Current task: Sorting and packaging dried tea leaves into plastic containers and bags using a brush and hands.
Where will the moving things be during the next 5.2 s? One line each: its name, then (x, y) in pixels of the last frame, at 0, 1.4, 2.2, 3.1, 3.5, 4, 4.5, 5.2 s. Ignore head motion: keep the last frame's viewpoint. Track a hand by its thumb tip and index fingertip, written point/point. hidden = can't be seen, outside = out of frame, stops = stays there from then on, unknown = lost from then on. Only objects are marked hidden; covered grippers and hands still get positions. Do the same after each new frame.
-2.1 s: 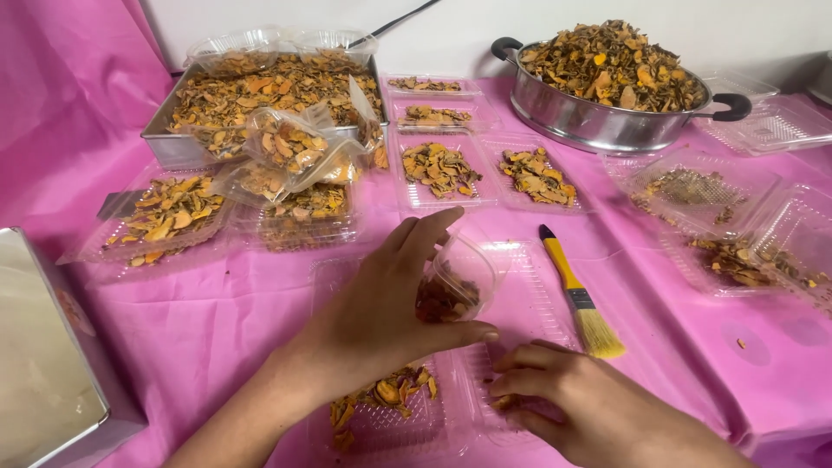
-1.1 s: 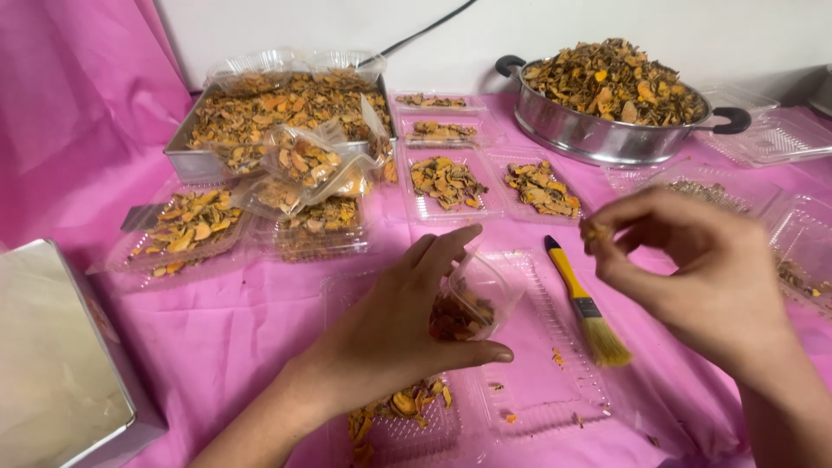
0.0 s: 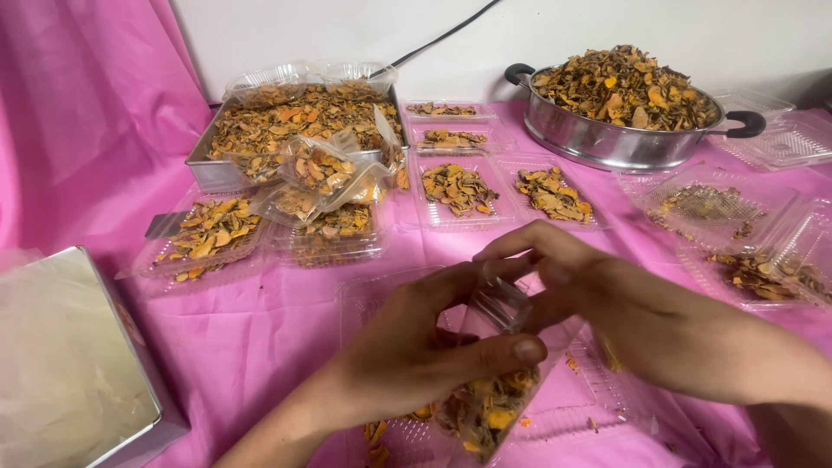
clear zip bag of dried leaves: (494, 371) (509, 360) (540, 344) (551, 339) (562, 367) (556, 364) (536, 333) (533, 314)
left hand: (532, 344)/(535, 281) (502, 308)/(533, 267) (565, 404)/(518, 330) (567, 417)/(539, 256) (570, 431)/(551, 270) (559, 420)/(551, 285) (560, 399)/(536, 283) (560, 362)/(525, 286)
right hand: (542, 271)/(480, 289) (578, 336)/(546, 267) (637, 286)/(569, 311) (683, 312)/(638, 352) (687, 387)/(638, 390) (654, 407)/(601, 371) (647, 367)/(624, 332) (596, 325)/(598, 226)

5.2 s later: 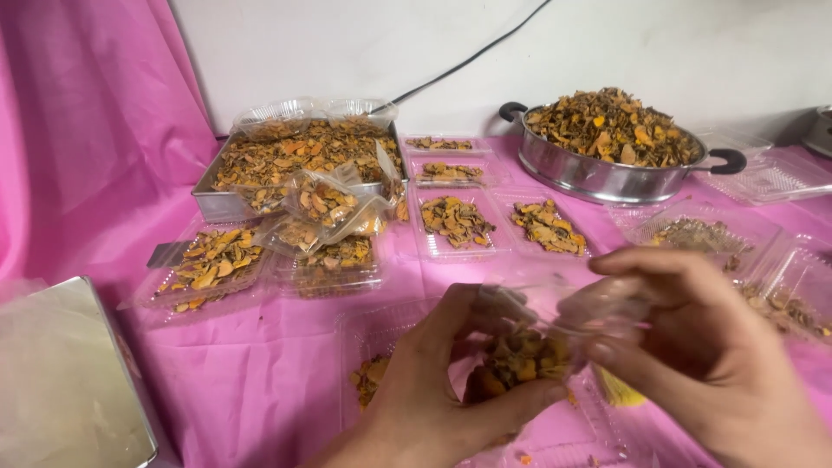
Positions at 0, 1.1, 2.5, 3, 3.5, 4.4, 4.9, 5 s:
clear zip bag of dried leaves: (536, 344) (483, 350) (496, 361) (501, 368) (495, 363) (508, 382) (522, 391) (520, 393)
left hand: (564, 391)/(528, 318) (496, 310)/(494, 309) (500, 329)/(509, 333) (507, 338)/(511, 344) (495, 325)/(499, 331) (520, 353)/(523, 351) (489, 336)/(493, 343) (488, 341)/(495, 349)
right hand: (596, 355)/(594, 261) (536, 312)/(528, 301) (523, 349)/(512, 341) (522, 351)/(522, 360) (538, 351)/(529, 356) (561, 374)/(552, 367) (580, 360)/(599, 371) (574, 361)/(590, 369)

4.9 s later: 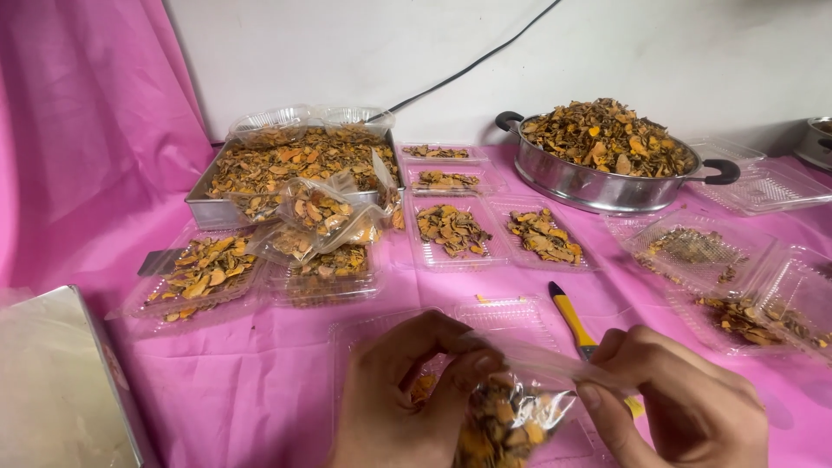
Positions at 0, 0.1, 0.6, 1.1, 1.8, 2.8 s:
clear zip bag of dried leaves: (514, 413) (511, 416) (519, 419) (521, 429) (507, 420) (134, 179)
left hand: (480, 356)/(484, 362) (478, 362)/(485, 370) (505, 367)/(511, 367) (496, 385)/(514, 391) (495, 356)/(516, 344) (188, 205)/(97, 157)
right hand: (572, 382)/(592, 392) (567, 383)/(583, 391) (558, 383)/(559, 376) (553, 403)/(560, 397) (572, 405)/(541, 397) (711, 290)/(677, 306)

